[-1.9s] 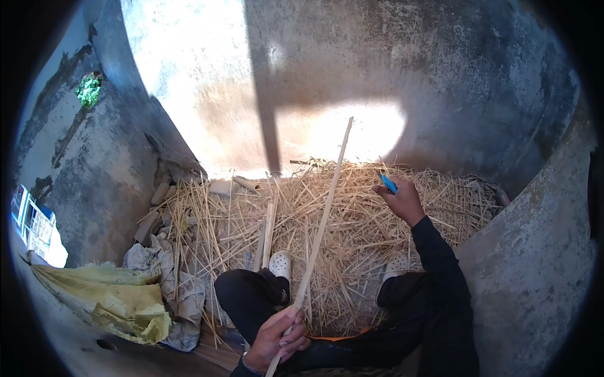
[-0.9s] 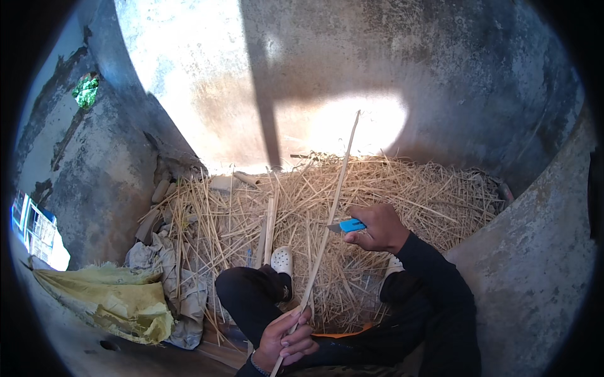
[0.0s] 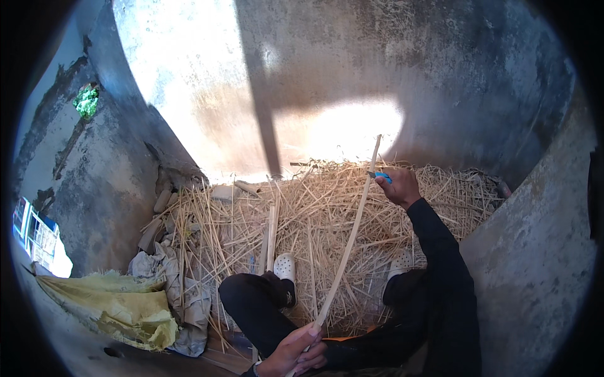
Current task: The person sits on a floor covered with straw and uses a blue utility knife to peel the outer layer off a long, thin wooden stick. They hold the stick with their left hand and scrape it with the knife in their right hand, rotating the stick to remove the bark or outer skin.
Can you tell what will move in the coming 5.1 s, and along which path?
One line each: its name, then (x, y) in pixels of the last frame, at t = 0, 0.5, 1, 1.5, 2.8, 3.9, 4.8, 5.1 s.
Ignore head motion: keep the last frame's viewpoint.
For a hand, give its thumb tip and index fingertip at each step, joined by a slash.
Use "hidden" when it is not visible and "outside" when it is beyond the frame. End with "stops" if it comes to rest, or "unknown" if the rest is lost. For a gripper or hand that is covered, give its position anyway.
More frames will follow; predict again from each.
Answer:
long thin wooden stick: (346, 253) (332, 252) (321, 249) (323, 256) (319, 244) (344, 249) (332, 242) (358, 250)
blue utility knife: (382, 176) (368, 195) (347, 221) (341, 236) (344, 228) (378, 187) (352, 228) (405, 169)
left hand: (317, 334)/(328, 334) (307, 338)/(311, 343) (300, 311)/(306, 322) (303, 318)/(307, 333) (303, 294)/(309, 306) (323, 314)/(326, 324) (314, 308)/(320, 317) (325, 322)/(331, 329)
right hand: (380, 170)/(389, 180) (422, 157)/(425, 173) (332, 238)/(356, 232) (335, 234)/(356, 231) (327, 246)/(352, 241) (369, 190)/(384, 200) (344, 223)/(368, 222) (384, 170)/(394, 184)

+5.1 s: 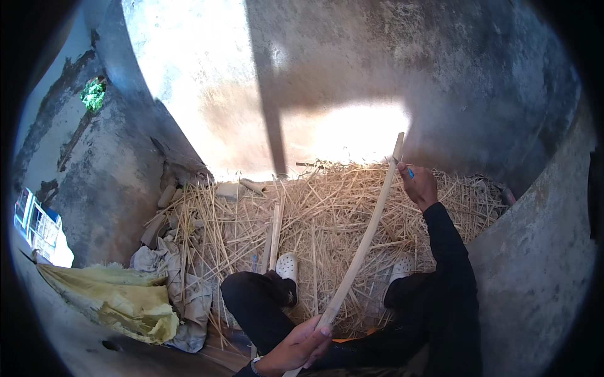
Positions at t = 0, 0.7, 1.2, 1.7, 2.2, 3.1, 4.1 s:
long thin wooden stick: (361, 252) (325, 244) (335, 248) (324, 250) (331, 251) (329, 249) (324, 241)
blue utility knife: (409, 172) (354, 218) (361, 215) (347, 226) (364, 207) (374, 199) (349, 236)
left hand: (325, 322)/(331, 329) (311, 304)/(311, 313) (316, 311)/(320, 317) (312, 309)/(313, 314) (314, 317)/(313, 322) (314, 317)/(318, 319) (310, 305)/(313, 304)
right hand: (388, 172)/(397, 186) (338, 229)/(363, 228) (350, 218)/(370, 222) (333, 242)/(358, 238) (352, 211)/(375, 212) (366, 203)/(385, 210) (334, 248)/(364, 236)

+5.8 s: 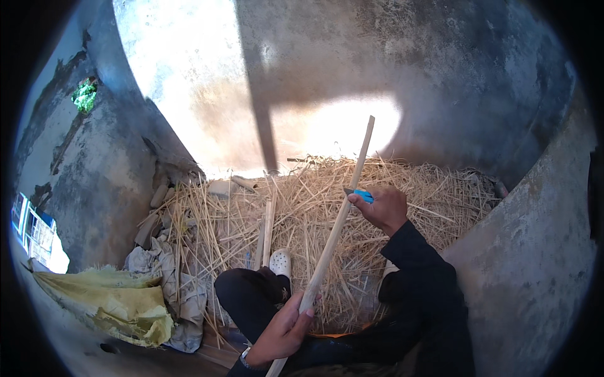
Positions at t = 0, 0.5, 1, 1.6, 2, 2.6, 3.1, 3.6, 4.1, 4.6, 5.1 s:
long thin wooden stick: (330, 243) (319, 243) (349, 249) (318, 245) (318, 245) (350, 251) (319, 244) (323, 247) (320, 245) (319, 250) (335, 246)
blue utility knife: (361, 195) (343, 221) (431, 164) (337, 231) (330, 247) (406, 173) (334, 244) (353, 205) (336, 250) (342, 228) (370, 185)
left hand: (315, 311)/(320, 297) (305, 308)/(311, 293) (312, 333)/(319, 317) (299, 302)/(300, 280) (297, 303)/(300, 281) (313, 329)/(315, 306) (302, 306)/(301, 281) (306, 320)/(301, 291) (303, 313)/(300, 287) (302, 319)/(299, 292) (310, 326)/(308, 300)
right hand: (347, 200)/(370, 209) (329, 231)/(356, 224) (419, 149)/(427, 171) (319, 250)/(345, 242) (316, 259)/(343, 248) (394, 163)/(406, 186) (319, 257)/(347, 245) (341, 209)/(365, 216) (322, 263)/(350, 247) (324, 246)/(352, 235) (359, 187)/(376, 189)

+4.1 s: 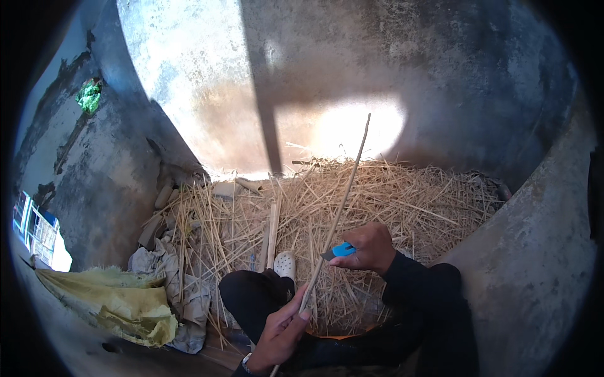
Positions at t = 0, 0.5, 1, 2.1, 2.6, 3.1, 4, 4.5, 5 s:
long thin wooden stick: (327, 246) (325, 250) (341, 247) (321, 248) (329, 250) (340, 253) (346, 261) (314, 251) (323, 253)
blue utility knife: (343, 251) (348, 229) (376, 186) (332, 255) (359, 206) (382, 180) (390, 173) (383, 197) (335, 253)
left hand: (309, 314)/(306, 287) (308, 319)/(305, 292) (316, 326)/(314, 301) (306, 308)/(307, 288) (310, 317)/(307, 294) (318, 329)/(317, 301) (313, 348)/(312, 323) (293, 312)/(307, 297) (309, 309)/(312, 291)
right hand: (328, 264)/(356, 248) (331, 247)/(358, 236) (365, 189)/(382, 190) (320, 267)/(346, 255) (345, 211)/(366, 218) (373, 181)/(389, 188) (384, 171)/(396, 177) (368, 195)/(385, 206) (325, 262)/(349, 254)

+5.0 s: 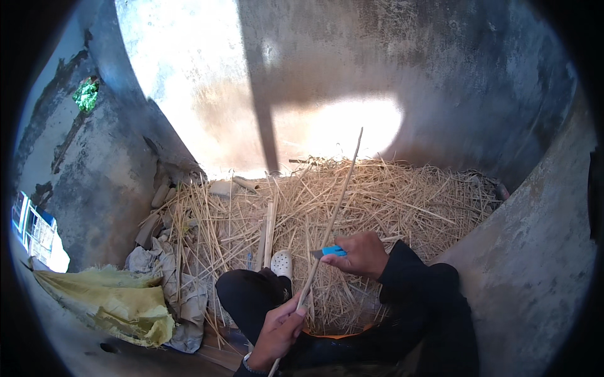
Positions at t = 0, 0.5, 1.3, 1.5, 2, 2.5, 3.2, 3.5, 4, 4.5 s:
long thin wooden stick: (320, 252) (317, 256) (328, 252) (334, 253) (326, 252) (322, 247) (317, 242) (315, 242) (315, 245) (341, 250)
blue utility knife: (332, 252) (344, 225) (357, 208) (372, 187) (361, 201) (348, 217) (345, 217) (342, 217) (336, 232) (390, 170)
left hand: (306, 308)/(309, 290) (306, 314)/(305, 292) (310, 323)/(312, 302) (310, 328)/(312, 308) (295, 326)/(308, 313) (300, 306)/(317, 293) (298, 301)/(313, 287) (295, 302)/(311, 288) (294, 305)/(310, 290) (308, 320)/(323, 307)
right hand: (323, 261)/(346, 253) (334, 230)/(352, 232) (349, 207)/(366, 210) (362, 188)/(377, 192) (419, 158)/(426, 180) (335, 225)/(357, 225) (333, 227)/(359, 218) (329, 230)/(358, 219) (322, 244)/(350, 237) (376, 169)/(389, 183)

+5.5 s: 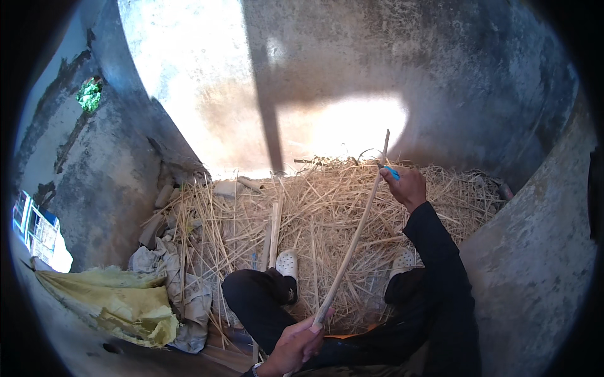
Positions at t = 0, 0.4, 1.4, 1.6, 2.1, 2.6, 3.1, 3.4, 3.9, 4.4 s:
long thin wooden stick: (350, 251) (339, 250) (333, 247) (340, 250) (390, 260) (331, 241) (331, 239) (340, 242) (337, 246) (335, 244)
blue utility knife: (391, 172) (405, 176) (358, 217) (375, 183) (439, 164) (346, 240) (358, 219) (371, 202) (381, 194) (353, 229)
left hand: (318, 324)/(332, 312) (307, 322)/(323, 308) (309, 317)/(318, 299) (314, 324)/(322, 308) (328, 355)/(339, 350) (301, 306)/(321, 295) (305, 305)/(326, 295) (309, 317)/(329, 306) (305, 316)/(325, 305) (307, 317)/(325, 304)
right hand: (381, 170)/(398, 182) (391, 172)/(404, 190) (344, 225)/(369, 224) (364, 184)/(382, 197) (433, 155)/(440, 175) (333, 253)/(360, 243) (341, 231)/(369, 221) (358, 203)/(381, 202) (372, 196)/(390, 207) (341, 234)/(366, 231)

